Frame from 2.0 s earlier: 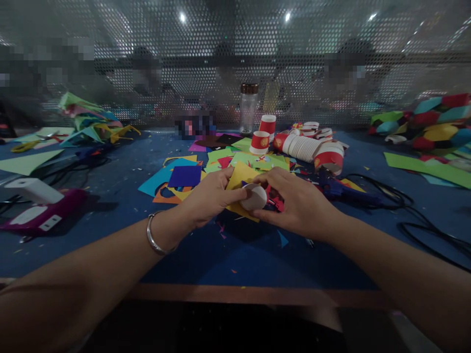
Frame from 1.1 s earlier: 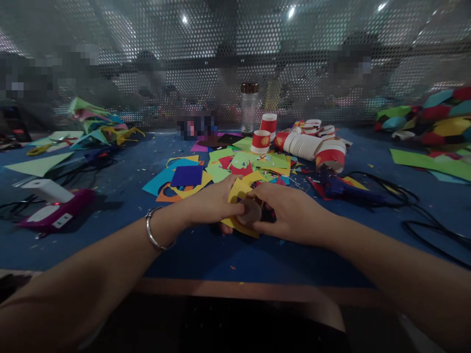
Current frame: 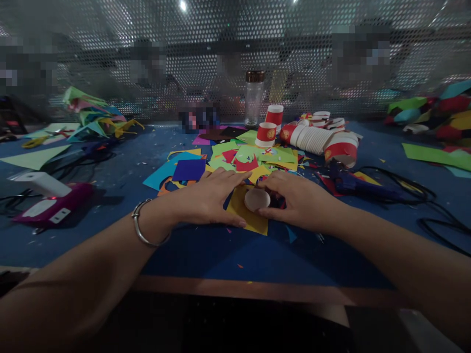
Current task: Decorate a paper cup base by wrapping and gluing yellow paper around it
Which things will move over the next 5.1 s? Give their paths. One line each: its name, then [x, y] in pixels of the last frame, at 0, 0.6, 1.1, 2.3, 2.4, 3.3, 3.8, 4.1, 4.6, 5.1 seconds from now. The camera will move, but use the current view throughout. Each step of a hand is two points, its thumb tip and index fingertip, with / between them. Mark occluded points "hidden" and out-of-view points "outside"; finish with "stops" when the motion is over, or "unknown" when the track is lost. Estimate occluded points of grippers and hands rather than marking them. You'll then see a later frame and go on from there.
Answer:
white paper cup base: [258, 200] [257, 197] [256, 197] [257, 198] [257, 197] [257, 196] [260, 188] [260, 186] [258, 184] [265, 181]
yellow paper square: [248, 211] [247, 211] [247, 211] [247, 211] [248, 210] [243, 209] [245, 201] [250, 201] [251, 197] [257, 194]
left hand: [247, 227]/[252, 180] [248, 218]/[244, 180] [239, 188]/[231, 184] [249, 192]/[233, 195] [245, 193]/[236, 196] [257, 192]/[252, 174] [268, 192]/[262, 182] [280, 205]/[262, 183] [277, 195]/[260, 180] [290, 187]/[274, 177]
right hand: [256, 211]/[257, 196] [256, 208]/[253, 192] [254, 207]/[254, 193] [257, 207]/[253, 192] [258, 207]/[254, 193] [260, 207]/[253, 187] [263, 201]/[254, 177] [263, 200]/[252, 172] [269, 183]/[265, 165] [270, 180]/[283, 189]

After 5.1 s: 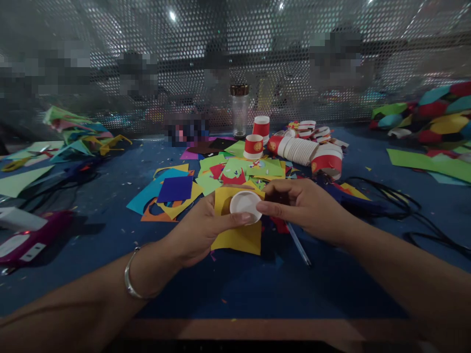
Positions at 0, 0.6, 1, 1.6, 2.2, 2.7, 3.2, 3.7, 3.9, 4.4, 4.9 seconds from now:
white paper cup base: [246, 207] [246, 208] [236, 197] [241, 201] [245, 208] [243, 205] [242, 205] [244, 206] [244, 208] [244, 211] [244, 215]
yellow paper square: [238, 223] [238, 225] [229, 214] [233, 219] [235, 226] [234, 222] [234, 221] [236, 225] [237, 227] [237, 231] [237, 234]
left hand: [268, 217]/[256, 201] [269, 230]/[244, 203] [253, 209]/[231, 194] [259, 219]/[235, 199] [266, 223]/[247, 204] [260, 218]/[242, 200] [264, 222]/[248, 200] [261, 214]/[243, 200] [262, 216]/[247, 203] [243, 192]/[247, 197] [234, 195]/[246, 201]
right hand: [248, 209]/[265, 213] [249, 208]/[274, 216] [249, 214]/[272, 223] [253, 198]/[271, 214] [253, 200]/[269, 210] [257, 200]/[263, 204] [254, 215]/[248, 197] [254, 222]/[245, 196] [256, 221]/[246, 198] [249, 224]/[244, 200] [250, 226]/[243, 203]

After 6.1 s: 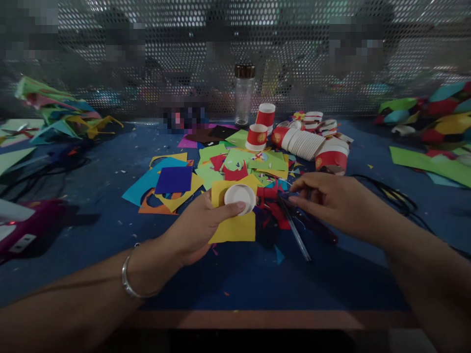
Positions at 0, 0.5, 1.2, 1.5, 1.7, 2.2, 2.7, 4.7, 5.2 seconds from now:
white paper cup base: [240, 200] [243, 201] [246, 231] [240, 225] stops
yellow paper square: [233, 213] [235, 214] [236, 236] [234, 230] [232, 229] stops
dark blue hot glue gun: [351, 198] [351, 198] [351, 198] [351, 198] [351, 198] [351, 198] [349, 198] hidden [340, 208]
left hand: [256, 202]/[243, 200] [263, 205]/[253, 202] [248, 238]/[251, 233] [243, 232]/[249, 193] [242, 226]/[245, 190] [243, 238]/[251, 217] [247, 253]/[251, 203] [243, 234]/[247, 220] [243, 235]/[241, 220]
right hand: [291, 198]/[291, 198] [307, 218]/[309, 223] [319, 230]/[319, 232] [331, 236]/[331, 238] [336, 235]/[336, 238] [368, 209]/[364, 199] [357, 207]/[347, 193] unknown

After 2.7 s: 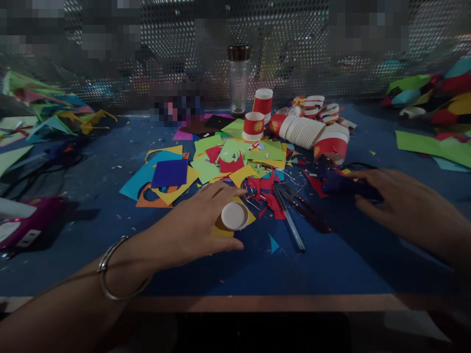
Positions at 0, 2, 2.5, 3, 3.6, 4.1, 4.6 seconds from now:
dark blue hot glue gun: [347, 186] hidden [334, 198] [306, 219] [301, 225] stops
left hand: [241, 243]/[246, 195] [238, 225]/[242, 211] [238, 226]/[236, 211] stops

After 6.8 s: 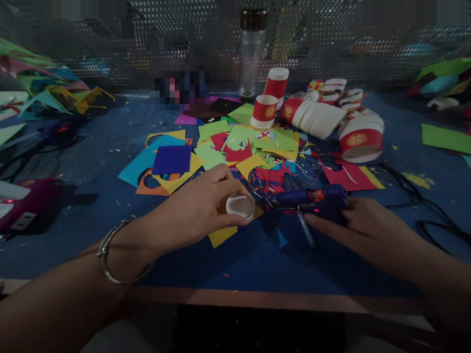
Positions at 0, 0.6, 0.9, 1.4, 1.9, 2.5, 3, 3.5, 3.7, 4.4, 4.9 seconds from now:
white paper cup base: [240, 207] [240, 206] [240, 207] [241, 206] [240, 207] [241, 206] [241, 206] [240, 206] [239, 204] [224, 200] [239, 220]
yellow paper square: [231, 215] [231, 215] [231, 215] [231, 215] [231, 215] [231, 215] [231, 215] [230, 214] [229, 208] [221, 192] [243, 215]
dark blue hot glue gun: [309, 200] [303, 189] [298, 185] [292, 178] [302, 172] [325, 159] [325, 156] [322, 154] [318, 155] [330, 154] [307, 175]
left hand: [249, 220]/[243, 206] [244, 222]/[240, 195] [245, 222]/[238, 197] [243, 222]/[238, 196] [244, 220]/[238, 195] [218, 201]/[203, 188] [208, 211]/[197, 209] [211, 210]/[200, 208] [214, 202]/[203, 197] [218, 175]/[222, 149] [239, 183]/[248, 156]
right hand: [304, 211]/[333, 243] [298, 206]/[318, 228] [291, 201]/[319, 221] [283, 192]/[316, 212] [294, 189]/[327, 212] [310, 184]/[336, 215] [309, 180]/[338, 210] [308, 178]/[335, 208] [307, 177]/[334, 207] [313, 178]/[339, 209] [301, 204]/[320, 208]

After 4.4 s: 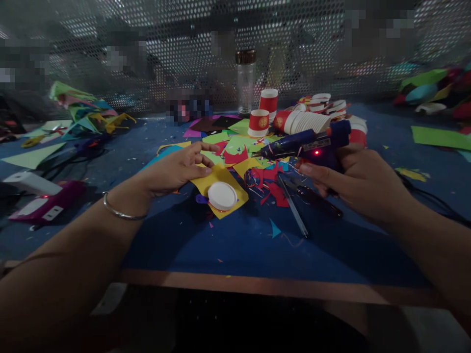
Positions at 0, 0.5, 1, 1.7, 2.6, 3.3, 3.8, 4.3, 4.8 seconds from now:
white paper cup base: [222, 196] [235, 213] stops
yellow paper square: [219, 187] [238, 207] stops
dark blue hot glue gun: [308, 143] [292, 165] [291, 175] [291, 179] [284, 175] [277, 170] [271, 167] [271, 167] [281, 155]
left hand: [215, 171]/[221, 152] [233, 177]/[242, 155] [239, 229]/[236, 192] [236, 225]/[232, 203] [235, 225]/[232, 211] [234, 227]/[232, 208] [233, 224]/[231, 207] [227, 218]/[222, 193] [218, 197]/[211, 193]
right hand: [296, 165]/[325, 195] [287, 187]/[309, 196] [286, 192]/[319, 203] [289, 195]/[314, 203] [277, 188]/[311, 201] [269, 184]/[314, 202] [265, 185]/[302, 195] [263, 180]/[304, 196] [270, 169]/[316, 189]

